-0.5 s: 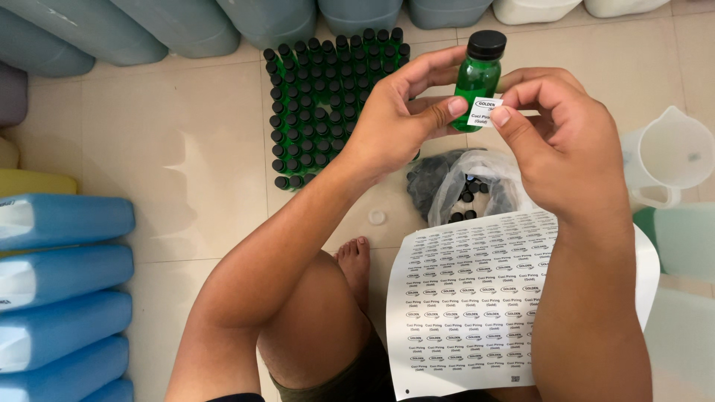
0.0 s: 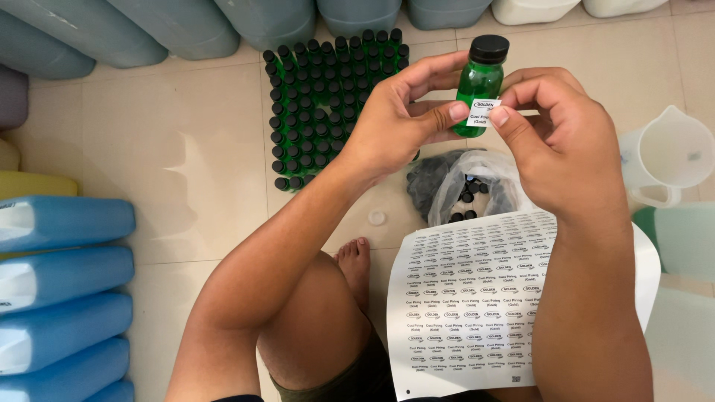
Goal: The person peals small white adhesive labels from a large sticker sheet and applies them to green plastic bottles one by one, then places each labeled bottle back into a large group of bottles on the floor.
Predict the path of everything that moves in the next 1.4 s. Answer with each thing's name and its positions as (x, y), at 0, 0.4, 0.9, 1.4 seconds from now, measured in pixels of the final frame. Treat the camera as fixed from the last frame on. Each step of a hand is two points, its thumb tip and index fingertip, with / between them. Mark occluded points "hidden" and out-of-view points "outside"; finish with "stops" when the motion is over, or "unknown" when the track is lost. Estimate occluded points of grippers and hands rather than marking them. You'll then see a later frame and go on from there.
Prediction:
left hand: (467, 106)/(472, 57) (468, 109)/(473, 60) (475, 114)/(476, 60) (480, 128)/(479, 60)

